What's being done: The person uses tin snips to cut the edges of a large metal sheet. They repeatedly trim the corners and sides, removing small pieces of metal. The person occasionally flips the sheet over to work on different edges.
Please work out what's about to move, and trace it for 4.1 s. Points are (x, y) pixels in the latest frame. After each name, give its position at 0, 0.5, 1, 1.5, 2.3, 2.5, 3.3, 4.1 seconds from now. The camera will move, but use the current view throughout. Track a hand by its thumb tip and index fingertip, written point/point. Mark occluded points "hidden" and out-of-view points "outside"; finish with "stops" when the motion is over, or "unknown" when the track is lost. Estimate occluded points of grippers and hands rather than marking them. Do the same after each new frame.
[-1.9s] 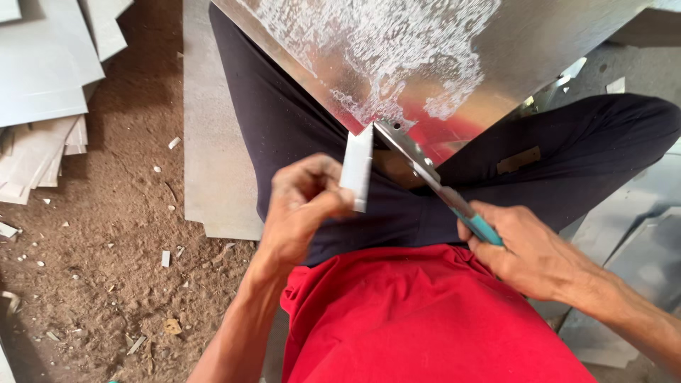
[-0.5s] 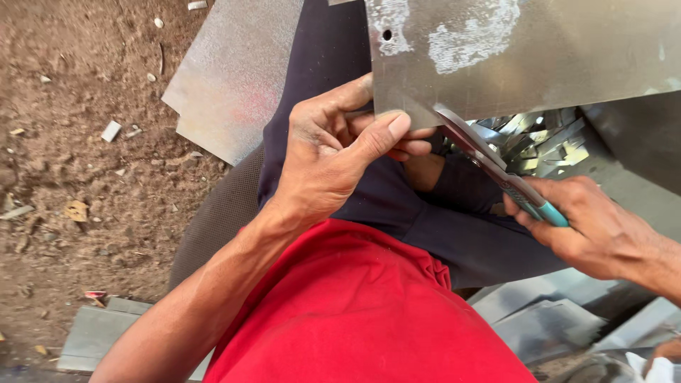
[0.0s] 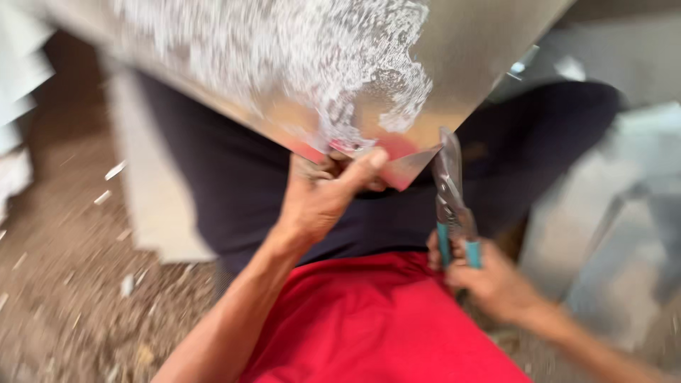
teal-handled tin snips: (453, 202) (477, 226) (485, 216) (452, 196) (452, 142) (449, 137) (393, 178) (448, 138)
large metal sheet with white patch: (319, 69) (434, 85) (427, 86) (330, 82) (268, 86) (269, 88) (259, 105) (284, 93)
left hand: (377, 153)/(375, 154) (528, 166)/(526, 156) (516, 169)/(510, 161) (359, 163)/(357, 161) (288, 151)/(301, 136) (289, 152)/(300, 137) (313, 150)/(314, 142) (303, 146)/(311, 139)
right hand: (451, 273)/(431, 248) (464, 281)/(456, 233) (466, 262)/(454, 248) (494, 244)/(488, 233) (505, 201)/(461, 175) (503, 187)/(473, 165) (392, 247)/(382, 237) (498, 179)/(497, 175)

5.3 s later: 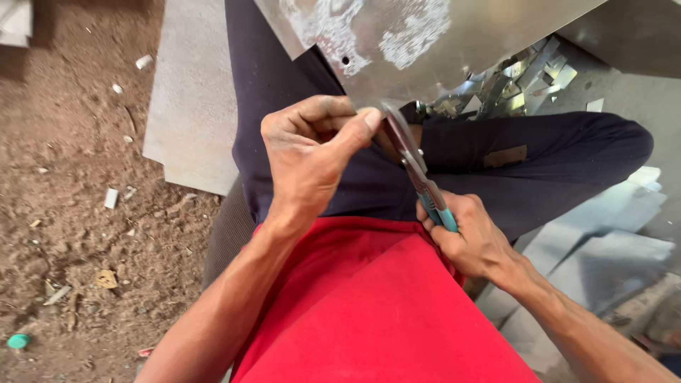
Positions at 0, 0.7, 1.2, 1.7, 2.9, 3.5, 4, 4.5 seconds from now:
teal-handled tin snips: (418, 173) (358, 233) stops
large metal sheet with white patch: (410, 45) outside outside hidden hidden hidden hidden hidden
small brown notched marking gauge: (504, 156) (504, 156) (504, 156) (504, 156) (504, 156) (487, 204) (603, 229) hidden
left hand: (361, 119)/(360, 117) (381, 82)/(386, 102) (329, 55)/(335, 69) unknown
right hand: (440, 228)/(430, 221) (498, 248)/(486, 222) outside outside (585, 120)/(627, 91) (519, 209)/(530, 200) (647, 248)/(667, 245) (665, 184)/(664, 180)

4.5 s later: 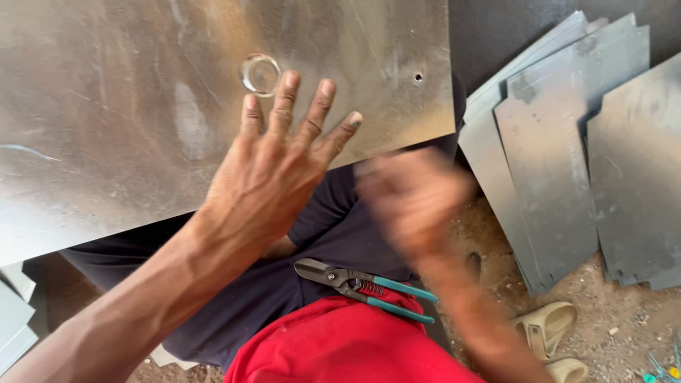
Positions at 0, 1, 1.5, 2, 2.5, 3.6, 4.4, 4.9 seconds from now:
teal-handled tin snips: (362, 285) (362, 285) (362, 285) (451, 246) (387, 212) (411, 237) (417, 220) (415, 202)
large metal sheet with ring mark: (202, 101) (218, 105) (242, 111) (253, 155) (261, 159) (247, 174) (249, 174) (228, 160)
left hand: (300, 174)/(355, 113) (305, 170)/(356, 115) (365, 175)/(377, 166) (109, 303)/(121, 324) (203, 317)/(204, 294) (362, 193)/(367, 181) (353, 214)/(357, 203) (354, 224)/(350, 207)
right hand: (365, 153)/(375, 139) (393, 146)/(400, 138) (406, 304)/(404, 268) (425, 306)/(416, 295) (356, 310)/(338, 278) (405, 308)/(377, 267) (377, 282)/(364, 263) (394, 250)/(381, 213)

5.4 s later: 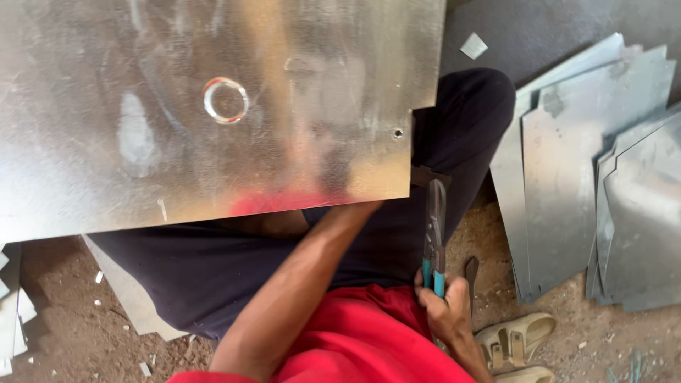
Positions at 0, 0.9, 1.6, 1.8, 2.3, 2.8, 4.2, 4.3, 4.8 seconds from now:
teal-handled tin snips: (434, 239) (414, 191) (417, 277) (380, 253) (275, 245) (248, 257) (383, 228) (375, 228) (364, 230)
large metal sheet with ring mark: (213, 106) (269, 99) (172, 176) (149, 194) (98, 214) (112, 213) (202, 165) (193, 166) (191, 184)
left hand: (419, 166)/(421, 144) (418, 147)/(414, 135) (271, 235)/(281, 229) (177, 259)/(175, 249) (155, 287)/(141, 263) (172, 287)/(166, 273) (208, 217)/(222, 209) (82, 251)/(118, 243) (222, 219)/(256, 206)
right hand: (422, 291)/(416, 287) (390, 254)/(381, 240) (427, 305)/(412, 288) (416, 299)/(401, 269) (328, 284)/(293, 248) (295, 284)/(288, 274) (379, 291)/(368, 289) (378, 295)/(362, 290) (398, 293)/(379, 269)

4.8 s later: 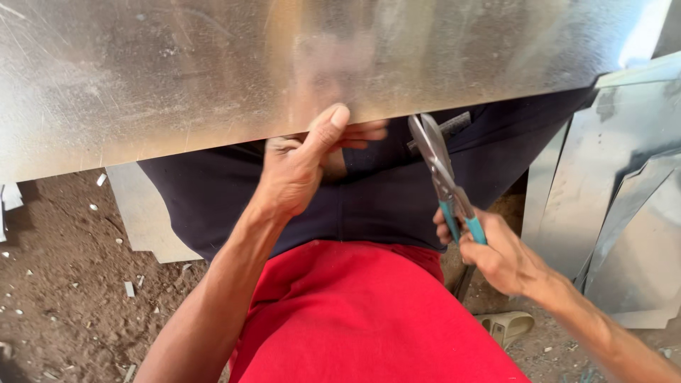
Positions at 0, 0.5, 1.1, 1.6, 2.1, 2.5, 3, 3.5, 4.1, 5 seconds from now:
teal-handled tin snips: (446, 181) (463, 164) (445, 160) (479, 191) (475, 166) (432, 181) (348, 151) (363, 137) (389, 146) (428, 226)
large metal sheet with ring mark: (309, 66) (280, 64) (292, 55) (291, 60) (269, 56) (168, 79) (119, 140) (127, 145) (153, 161) (130, 103)
left hand: (336, 116)/(363, 116) (333, 110)/(363, 113) (453, 100)/(463, 88) (489, 88)/(486, 81) (87, 163)/(125, 138) (221, 114)/(232, 98) (178, 162)/(204, 139) (180, 168)/(207, 147) (322, 121)/(330, 101) (348, 74)/(343, 60)
right hand: (470, 252)/(445, 226) (490, 219)/(483, 216) (410, 229)/(405, 212) (473, 239)/(469, 231) (458, 227)/(452, 215) (431, 229)/(419, 228) (368, 212)/(343, 191) (383, 184)/(377, 174) (377, 236)/(370, 222) (468, 243)/(468, 221)

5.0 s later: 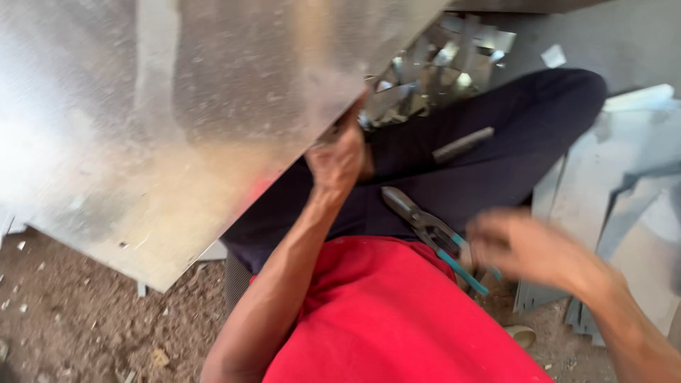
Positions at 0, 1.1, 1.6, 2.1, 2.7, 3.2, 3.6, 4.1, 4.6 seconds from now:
teal-handled tin snips: (431, 234) (431, 234) (431, 234) (431, 234) (431, 234) (431, 234) (424, 244) (495, 201) (491, 187)
large metal sheet with ring mark: (181, 112) (278, 74) (323, 64) (315, 81) (269, 83) (280, 81) (351, 58) (417, 54) (417, 64)
small brown notched marking gauge: hidden (507, 123) (486, 93) (478, 85) (467, 75) (461, 186) stops
left hand: (374, 92)/(369, 81) (329, 169)/(323, 169) (419, 150)/(422, 161) (406, 154)/(408, 152) (378, 157)/(379, 170) (370, 159)/(355, 146) (442, 137)/(441, 138) (503, 120)/(500, 124) (503, 120)/(504, 127)
right hand: (477, 249)/(475, 229) (522, 125)/(521, 103) (536, 108)/(559, 95) (477, 171)/(464, 175) (474, 88)/(479, 74) (455, 246)/(444, 232) (459, 287)/(458, 266) (504, 258)/(476, 229) (490, 233)/(473, 229)

